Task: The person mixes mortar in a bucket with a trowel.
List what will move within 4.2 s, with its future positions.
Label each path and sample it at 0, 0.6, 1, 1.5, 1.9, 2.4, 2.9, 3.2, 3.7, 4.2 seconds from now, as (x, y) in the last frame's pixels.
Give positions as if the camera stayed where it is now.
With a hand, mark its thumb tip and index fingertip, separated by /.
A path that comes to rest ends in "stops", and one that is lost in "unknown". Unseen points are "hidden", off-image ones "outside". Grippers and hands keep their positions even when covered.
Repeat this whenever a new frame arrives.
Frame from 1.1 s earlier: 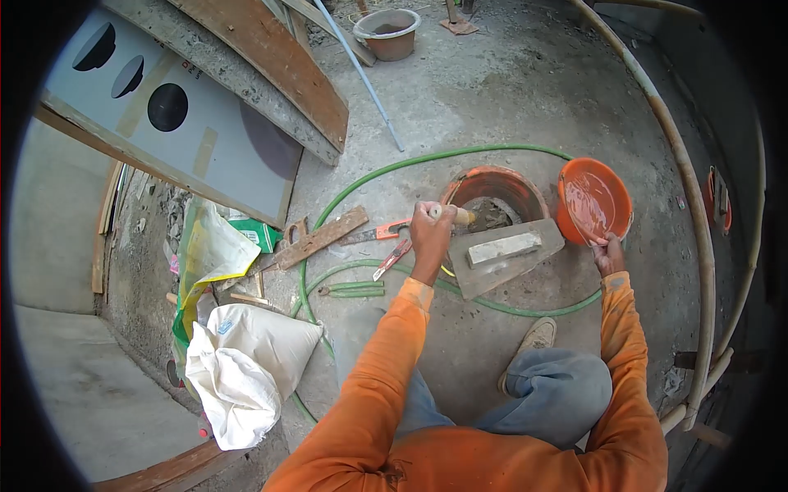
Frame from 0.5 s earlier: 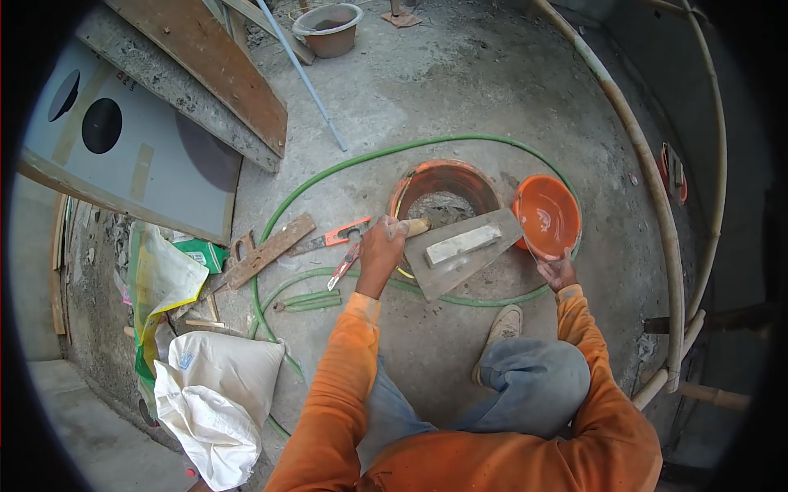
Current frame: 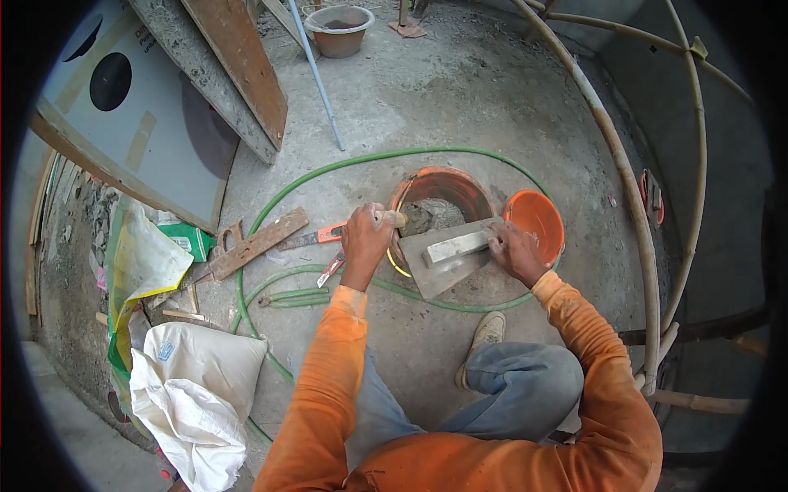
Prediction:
wooden plastering float: (454, 255) (456, 249) (469, 225) (482, 200) (455, 213) (488, 212) (542, 200) (515, 201) (482, 220) (474, 201)
wooden-handled trowel: (399, 220) (406, 223) (408, 225) (401, 227) (412, 227) (425, 227) (438, 236) (451, 236) (481, 258) (484, 267)
left hand: (389, 216)/(378, 211) (395, 214)/(380, 212) (393, 210)/(382, 199) (472, 240)/(478, 216) (425, 225)/(435, 199) (429, 224)/(413, 202) (431, 246)/(420, 246) (447, 261)/(437, 256) (488, 274)/(472, 256) (491, 294)/(464, 269)
right hand: (499, 241)/(496, 227) (475, 256)/(465, 246) (494, 242)/(484, 223) (507, 223)/(492, 206) (502, 235)/(485, 225) (520, 236)/(498, 228) (557, 207)/(542, 197) (543, 226)/(553, 206) (506, 243)/(504, 228) (494, 217)/(492, 209)

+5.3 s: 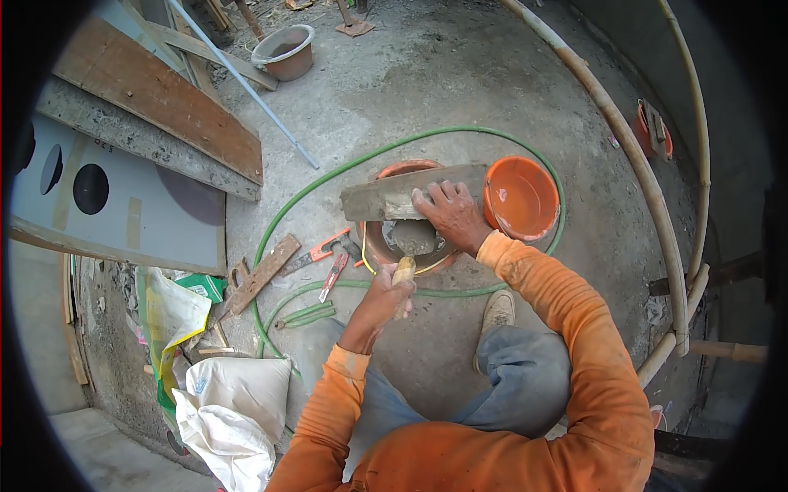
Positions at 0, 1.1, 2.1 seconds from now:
wooden plastering float: (411, 194) (427, 197) (428, 186)
right hand: (436, 209)/(422, 194) (455, 212)/(437, 195) (452, 208)/(440, 181)

